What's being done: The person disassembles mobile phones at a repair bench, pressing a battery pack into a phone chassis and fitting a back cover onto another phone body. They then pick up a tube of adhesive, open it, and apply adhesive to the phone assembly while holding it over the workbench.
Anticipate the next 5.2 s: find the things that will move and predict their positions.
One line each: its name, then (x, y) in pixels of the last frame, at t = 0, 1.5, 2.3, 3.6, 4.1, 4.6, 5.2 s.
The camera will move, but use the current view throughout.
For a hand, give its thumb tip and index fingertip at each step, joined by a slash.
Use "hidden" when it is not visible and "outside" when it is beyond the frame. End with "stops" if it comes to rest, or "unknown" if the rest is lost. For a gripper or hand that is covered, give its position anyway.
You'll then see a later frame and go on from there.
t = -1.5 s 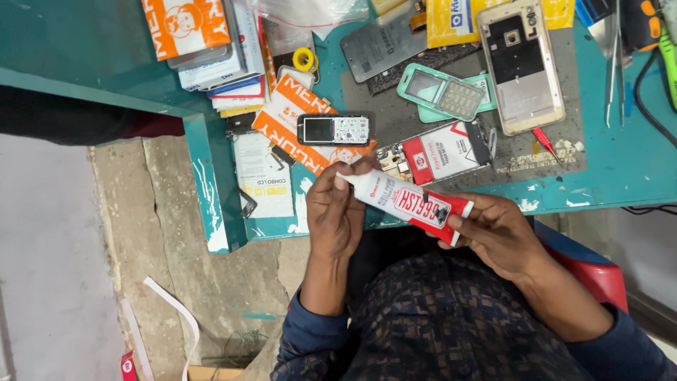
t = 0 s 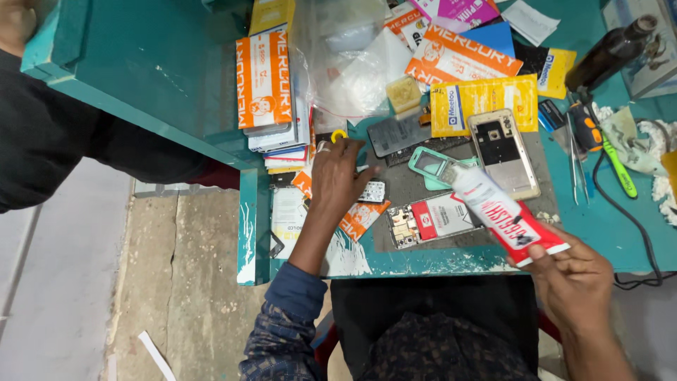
red and white adhesive tube: (506, 217) (548, 263) (488, 256) (586, 225) (584, 248) (405, 247) (361, 252)
left hand: (377, 172)/(365, 143) (422, 240)/(468, 202) (428, 246)/(442, 208) (426, 234)/(463, 200) (491, 289)/(464, 204) (422, 236)/(413, 212) (375, 243)/(373, 234)
right hand: (535, 246)/(540, 221) (598, 292)/(594, 267) (538, 293)/(517, 267) (642, 254)/(643, 245) (611, 270)/(609, 258) (448, 261)/(437, 249) (380, 183)/(365, 177)

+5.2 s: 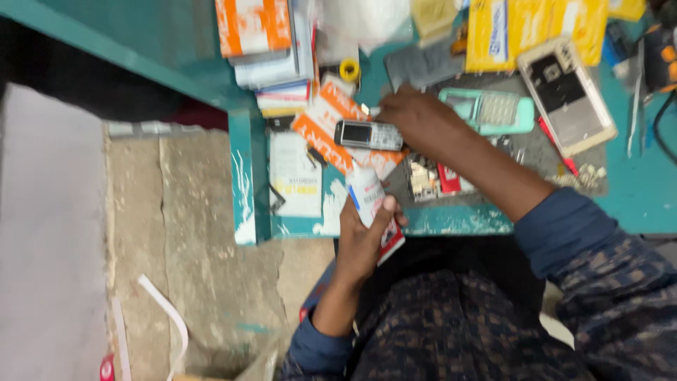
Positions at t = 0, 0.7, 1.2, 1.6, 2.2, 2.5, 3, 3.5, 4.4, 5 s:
red and white adhesive tube: (373, 208) (387, 208) (437, 226) (453, 237) (450, 239) (449, 240) (450, 249) (392, 235) (304, 168) (312, 172)
small white tube cap: (373, 111) (431, 123) (505, 138) (497, 178) (490, 182) (486, 183) (477, 225) (434, 232) hidden hidden
left hand: (392, 199)/(387, 187) (403, 196)/(400, 184) (466, 240)/(454, 212) (485, 253)/(467, 222) (481, 254)/(461, 224) (479, 253)/(459, 223) (470, 267)/(458, 231) (389, 245)/(404, 213) (321, 179)/(292, 161) (341, 185)/(301, 161)
right hand: (396, 127)/(378, 120) (394, 120)/(378, 101) (514, 135)/(512, 114) (508, 176)/(514, 160) (502, 184)/(507, 165) (495, 184)/(500, 165) (487, 231)/(478, 213) (436, 228)/(454, 254) (489, 189)/(490, 166) (465, 193)/(459, 169)

